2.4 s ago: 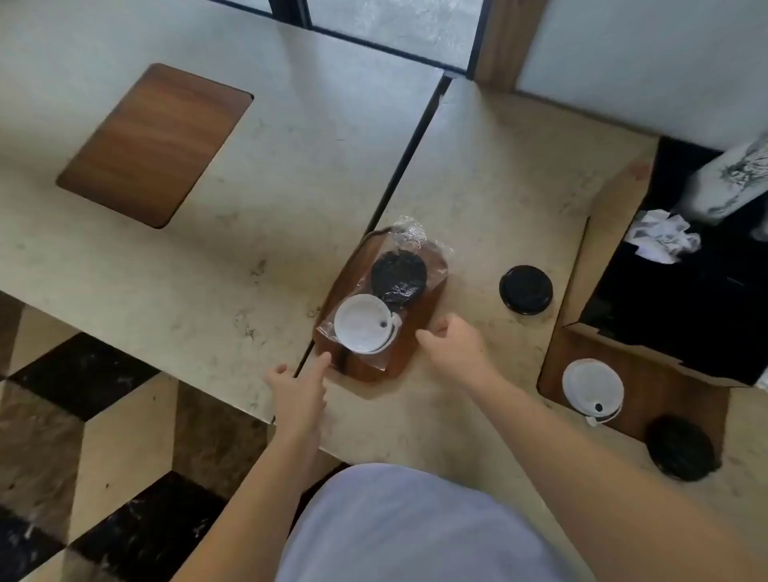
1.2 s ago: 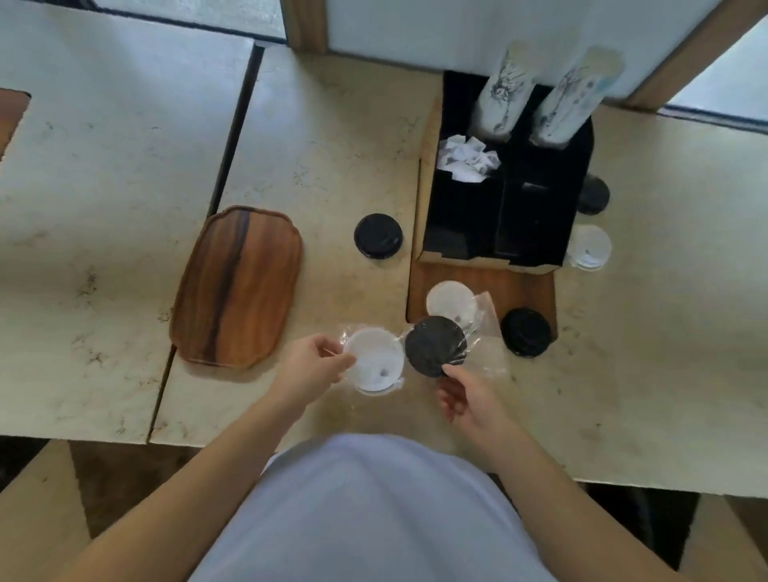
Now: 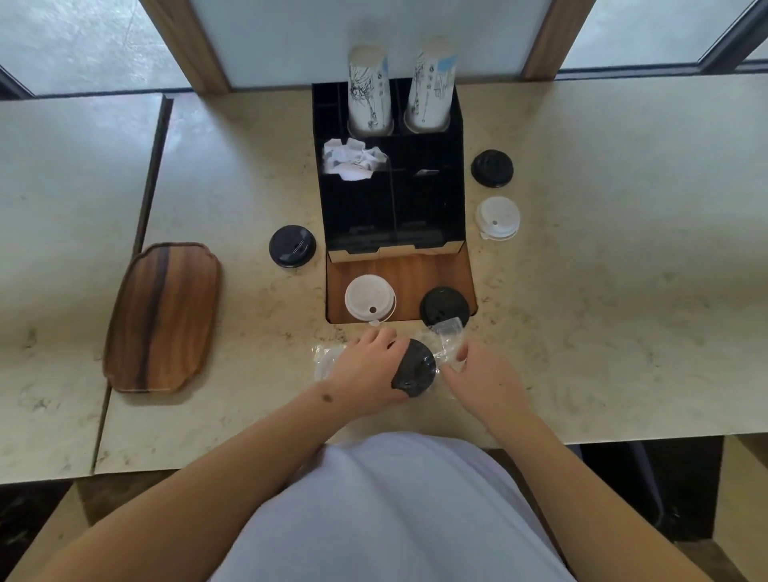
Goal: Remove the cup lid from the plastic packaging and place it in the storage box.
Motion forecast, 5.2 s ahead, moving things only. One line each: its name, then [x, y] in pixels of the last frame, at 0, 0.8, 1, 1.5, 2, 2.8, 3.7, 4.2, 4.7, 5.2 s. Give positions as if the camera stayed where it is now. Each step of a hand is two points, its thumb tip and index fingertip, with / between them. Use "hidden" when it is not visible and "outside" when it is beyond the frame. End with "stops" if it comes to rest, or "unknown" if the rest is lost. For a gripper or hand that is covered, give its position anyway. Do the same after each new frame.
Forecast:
stack of black cup lids: [410, 367] [411, 368] [411, 368] [411, 367] [410, 368] [410, 368] [406, 370] [400, 375] [401, 376] [489, 342]
stack of white cup lids: hidden [334, 366] [334, 365] [333, 366] [334, 367] [335, 366] [352, 375] stops
left hand: [409, 391]/[406, 340] [412, 395]/[414, 345] [411, 397]/[413, 344] [411, 396]/[414, 346] [411, 396]/[414, 349] [413, 396]/[414, 348] [364, 407]/[348, 341] stops
right hand: [446, 361]/[458, 362] [461, 363]/[463, 369] [476, 362]/[478, 371] [501, 363]/[505, 373] [471, 359]/[473, 346] [457, 378]/[470, 387] [464, 370]/[452, 368] [420, 373]/[428, 374] [412, 370]/[426, 383] [502, 330]/[503, 331]

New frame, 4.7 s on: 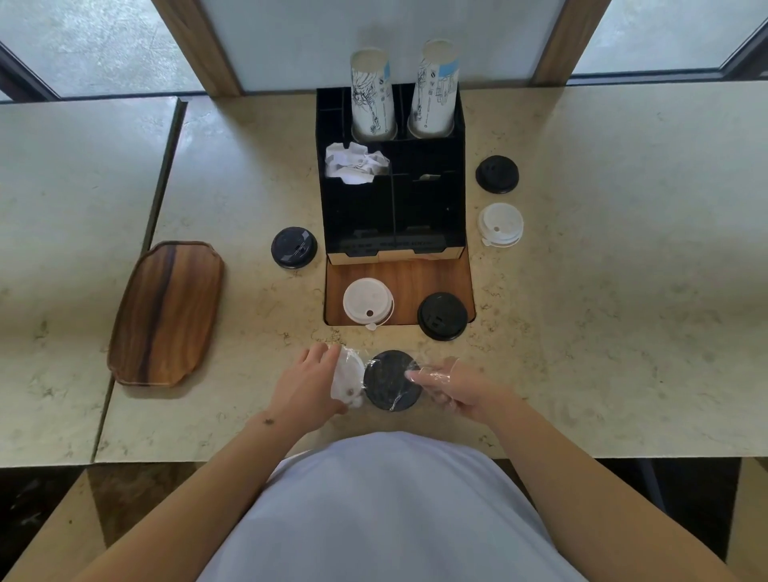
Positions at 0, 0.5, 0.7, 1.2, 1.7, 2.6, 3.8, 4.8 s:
clear plastic bag: [394, 379] [402, 369] [417, 377] [419, 375] [419, 375] [419, 371] [404, 358] [433, 372]
stack of black cup lids: [392, 380] [482, 350] [498, 298] [414, 301] [392, 270] [418, 227] stops
stack of white cup lids: [344, 376] [348, 375] [349, 378] [345, 384] [345, 384] [344, 366] [339, 365] [378, 364]
left hand: [353, 410]/[339, 345] [352, 407]/[341, 348] [355, 414]/[342, 343] [399, 302]/[403, 295] [393, 285]/[410, 297] [344, 364]/[335, 328] [327, 368]/[316, 368] [358, 371]/[355, 369]
right hand: [405, 375]/[418, 389] [496, 338]/[497, 339] [513, 288]/[517, 282] [420, 288]/[422, 280] [394, 288]/[407, 273] [422, 249]/[424, 215] [503, 342]/[494, 332] [408, 367]/[408, 363]

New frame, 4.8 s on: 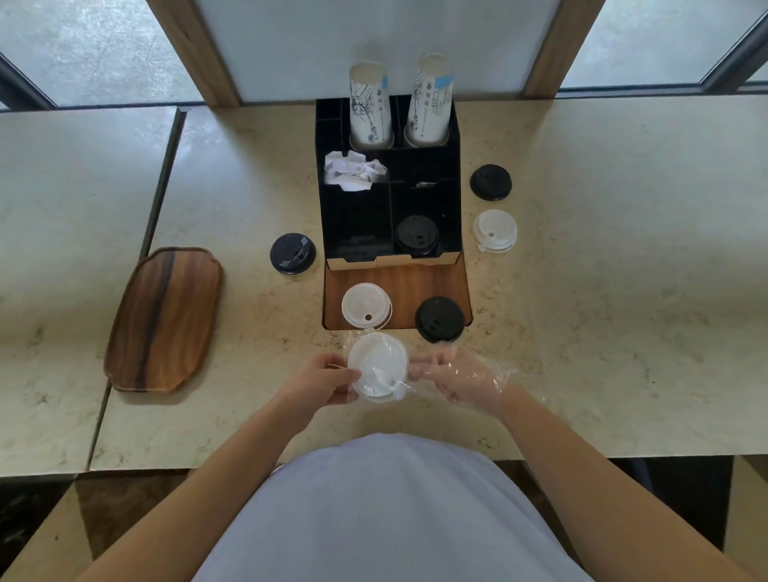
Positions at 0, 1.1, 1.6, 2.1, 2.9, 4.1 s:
clear plastic bag: [432, 374] [398, 376] [363, 373] [378, 358] [402, 375] [399, 372]
stack of white cup lids: [378, 366] [381, 378] [424, 363] [409, 256] [347, 228] [357, 234]
left hand: [358, 374]/[355, 372] [314, 366]/[307, 370] [277, 374]/[268, 376] [285, 363]/[274, 365] [310, 367]/[307, 370] [315, 355]/[310, 362]
right hand: [407, 369]/[407, 366] [397, 384]/[396, 387] [431, 351]/[434, 359] [410, 237]/[425, 257] [351, 252]/[358, 212] [464, 337]/[480, 350]

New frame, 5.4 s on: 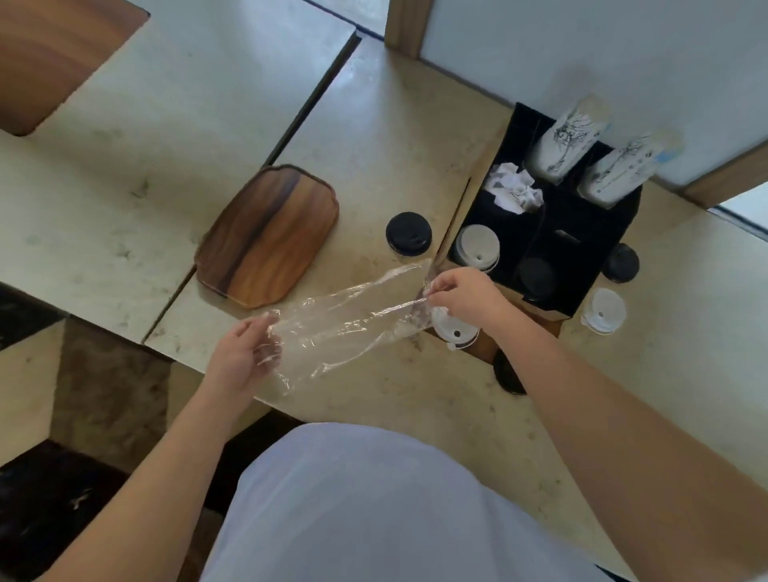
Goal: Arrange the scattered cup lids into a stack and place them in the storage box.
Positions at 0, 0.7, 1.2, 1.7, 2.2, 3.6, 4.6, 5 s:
clear plastic bag: [350, 326] [314, 310] [307, 292] stops
white cup lid: [455, 325] [455, 325] [455, 325] [459, 322] [481, 328] [504, 332] hidden hidden
white cup lid: [604, 311] [604, 311] [604, 311] [604, 311] [604, 311] [609, 318] [478, 326] [488, 314]
left hand: [270, 318]/[276, 322] [255, 343]/[250, 345] [417, 308]/[419, 297] [454, 319]/[444, 316] [462, 297]/[453, 305] [521, 299]/[524, 322] [460, 285]/[503, 316] [474, 275]/[504, 289]
right hand: [429, 297]/[426, 298] [395, 242]/[394, 227] [484, 341]/[494, 331] [476, 337]/[484, 316] [500, 334]/[504, 331] [594, 323]/[634, 298] [461, 350]/[498, 294] [471, 331]/[495, 282]

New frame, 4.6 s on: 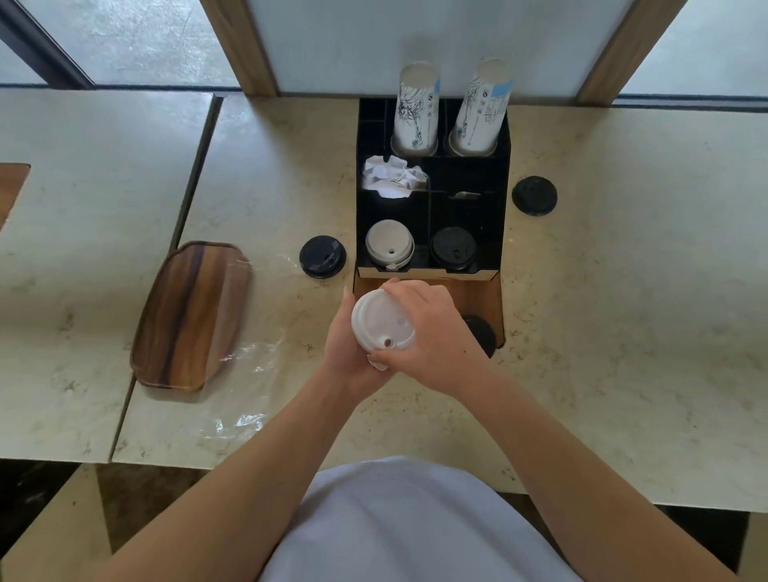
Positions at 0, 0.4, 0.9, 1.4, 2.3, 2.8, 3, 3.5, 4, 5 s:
white cup lid: [384, 322] [394, 306] [378, 249] [382, 238] [379, 241] [389, 241] stops
black cup lid: [322, 257] [322, 257] [322, 257] [322, 257] [322, 257] [326, 254] [327, 255] [317, 231] [421, 307] [404, 326]
left hand: [354, 290]/[411, 300] [368, 275]/[406, 274] [367, 256]/[361, 253] [365, 264]/[367, 237] [377, 265]/[377, 249] [325, 264]/[307, 245] [338, 266]/[310, 243] [338, 247]/[297, 215] [411, 274]/[417, 274] [405, 287]/[426, 300]
right hand: [366, 354]/[386, 285] [373, 331]/[384, 274] [371, 268]/[379, 227] [384, 260]/[382, 215] [380, 258]/[376, 216] [395, 250]/[409, 216] [449, 320]/[457, 298] [426, 316]/[428, 306] [419, 290]/[408, 286] [456, 353]/[482, 320]

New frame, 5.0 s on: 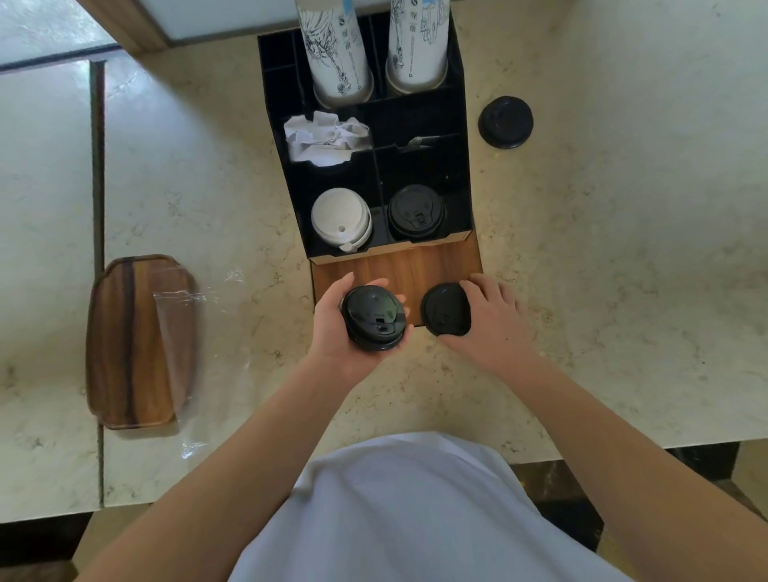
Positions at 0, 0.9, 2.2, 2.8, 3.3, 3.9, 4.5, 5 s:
black cup lid: [448, 308] [395, 342] [412, 244] [385, 332] [377, 363] [366, 402] hidden hidden
black cup lid: [505, 122] [505, 122] [498, 122] [413, 295] [360, 402] [376, 371] [358, 412] [366, 409]
left hand: [362, 279]/[391, 286] [386, 285]/[423, 322] [410, 206]/[439, 207] [387, 269]/[429, 286] [358, 354]/[407, 361] [357, 354]/[399, 360] [350, 350]/[395, 356] [341, 342]/[397, 362]
right hand: [436, 333]/[462, 288] [398, 384]/[392, 305] [483, 145]/[516, 100] [422, 339]/[385, 269] [382, 353]/[374, 336] [386, 377]/[379, 345] [346, 453]/[360, 351] [343, 470]/[369, 355]

